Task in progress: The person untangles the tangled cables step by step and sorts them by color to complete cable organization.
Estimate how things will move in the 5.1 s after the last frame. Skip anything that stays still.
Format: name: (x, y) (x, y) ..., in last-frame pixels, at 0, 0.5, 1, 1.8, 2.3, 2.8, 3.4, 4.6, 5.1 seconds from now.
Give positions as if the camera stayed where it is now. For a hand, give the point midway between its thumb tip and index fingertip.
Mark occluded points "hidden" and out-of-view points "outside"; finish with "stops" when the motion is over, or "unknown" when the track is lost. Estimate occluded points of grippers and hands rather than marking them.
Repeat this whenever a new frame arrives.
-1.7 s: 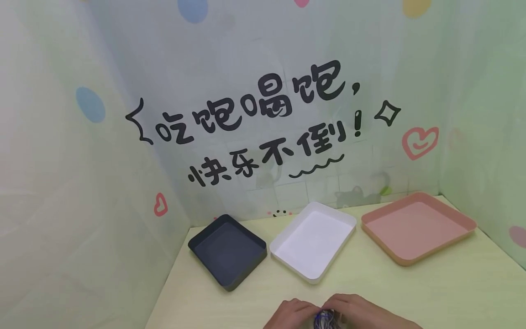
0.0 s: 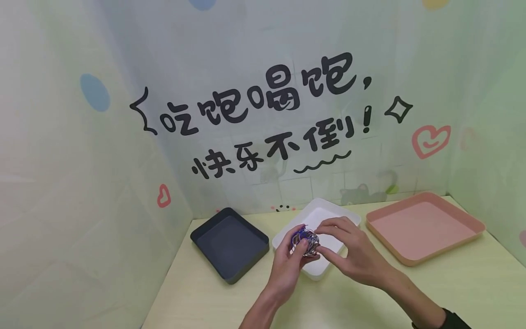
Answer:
tangled ball of colored wires: (305, 242) (306, 245) (309, 247) (302, 245) (296, 243) (287, 246) (271, 246) (270, 241) (283, 244)
purple wire: hidden hidden hidden (328, 245) (330, 234) (347, 229) (388, 208) (428, 221) (434, 225)
left hand: (302, 229) (307, 231) (311, 237) (309, 236) (301, 234) (291, 236) (274, 234) (272, 228) (287, 235)
right hand: (311, 239) (310, 245) (318, 239) (330, 237) (344, 225) (369, 216) (412, 207) (406, 229) (342, 228)

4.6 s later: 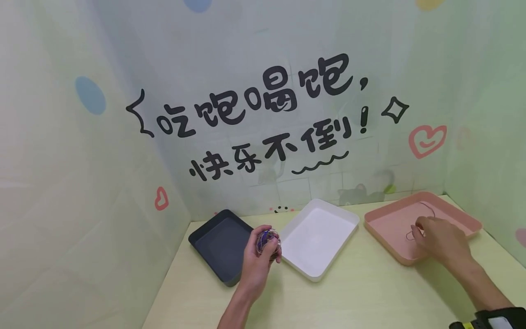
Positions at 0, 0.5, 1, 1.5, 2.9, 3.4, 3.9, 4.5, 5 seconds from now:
tangled ball of colored wires: (268, 242) (281, 245) (295, 251) (295, 253) (272, 251) (266, 252) (263, 249) stops
purple wire: hidden hidden hidden (305, 247) (317, 230) stops
left hand: (270, 230) (286, 236) (299, 245) (301, 246) (279, 244) (270, 240) (265, 235) stops
right hand: (404, 228) (341, 229) (308, 240) (304, 247) (349, 222) (356, 225) (359, 226) (361, 225) (365, 224)

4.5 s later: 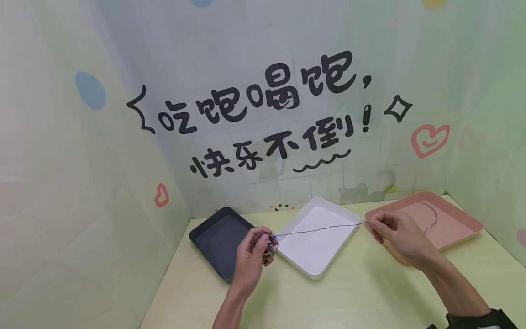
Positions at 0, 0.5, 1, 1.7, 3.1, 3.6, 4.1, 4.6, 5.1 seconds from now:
tangled ball of colored wires: (265, 246) (265, 244) (260, 243) (275, 246) (266, 254) (264, 254) (262, 252) (266, 252) (278, 248)
purple wire: (321, 228) (321, 228) (318, 229) (308, 233) (349, 219) (393, 204) (411, 211) (417, 217) (425, 217)
right hand: (363, 224) (366, 223) (358, 234) (305, 233) (343, 217) (384, 207) (400, 211) (397, 217) (343, 223)

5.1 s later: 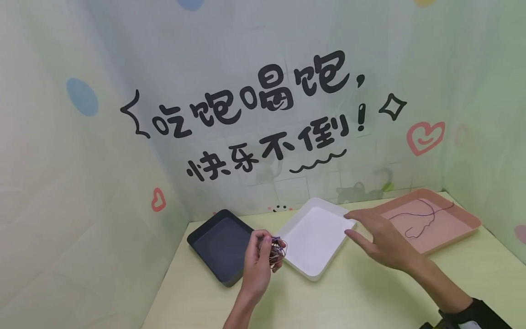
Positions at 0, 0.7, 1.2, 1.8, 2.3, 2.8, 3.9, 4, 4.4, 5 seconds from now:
tangled ball of colored wires: (275, 250) (285, 252) (286, 254) (287, 254) (277, 253) (274, 258) (268, 259) (264, 258) (257, 258) (229, 252)
thin gray wire: hidden hidden (304, 248) (312, 241) (313, 250) (320, 253) (322, 239) (322, 237) (331, 222) (321, 210)
left hand: (268, 234) (280, 237) (289, 239) (290, 241) (282, 242) (281, 247) (273, 248) (272, 249) (264, 247) (233, 238)
right hand: (340, 223) (295, 247) (301, 244) (305, 238) (309, 250) (323, 252) (345, 233) (349, 229) (360, 218) (350, 212)

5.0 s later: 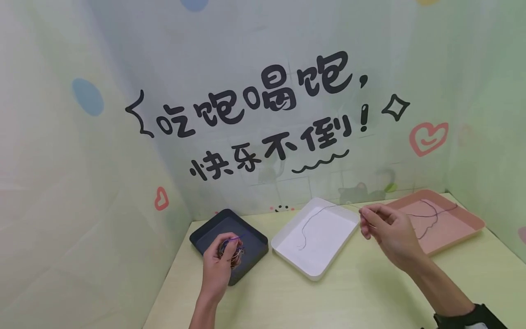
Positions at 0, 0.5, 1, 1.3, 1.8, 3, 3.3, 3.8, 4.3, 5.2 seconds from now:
tangled ball of colored wires: (231, 250) (216, 252) (217, 255) (216, 256) (218, 257) (246, 256) (268, 256) (283, 257) (279, 261) (264, 251)
thin gray wire: (324, 208) (244, 216) (241, 234) (234, 240) (230, 239) (225, 229) stops
purple wire: hidden hidden hidden hidden hidden hidden (278, 246) (294, 246) (298, 239) (306, 239)
left hand: (236, 237) (221, 237) (220, 240) (221, 240) (221, 241) (250, 243) (272, 244) (289, 245) (287, 251) (269, 239)
right hand: (352, 211) (279, 213) (261, 229) (259, 239) (251, 235) (274, 240) (287, 240) (298, 245) (309, 234) (334, 234)

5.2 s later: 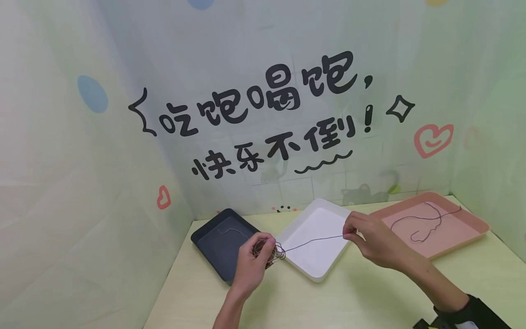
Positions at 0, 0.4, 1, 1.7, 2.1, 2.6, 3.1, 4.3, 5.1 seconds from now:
tangled ball of colored wires: (267, 251) (259, 248) (244, 250) (248, 251) (256, 250) (270, 247) (283, 249) (288, 255) (286, 258)
purple wire: (311, 240) (314, 236) (357, 203) (428, 202) (417, 219) stops
dark red wire: hidden hidden hidden hidden hidden hidden (294, 247) (306, 239) (313, 240)
left hand: (272, 239) (263, 235) (248, 236) (251, 237) (258, 235) (268, 231) (282, 233) (292, 241) (292, 246)
right hand: (338, 235) (344, 231) (375, 215) (427, 210) (408, 226) (386, 221) (320, 241) (306, 244) (309, 239)

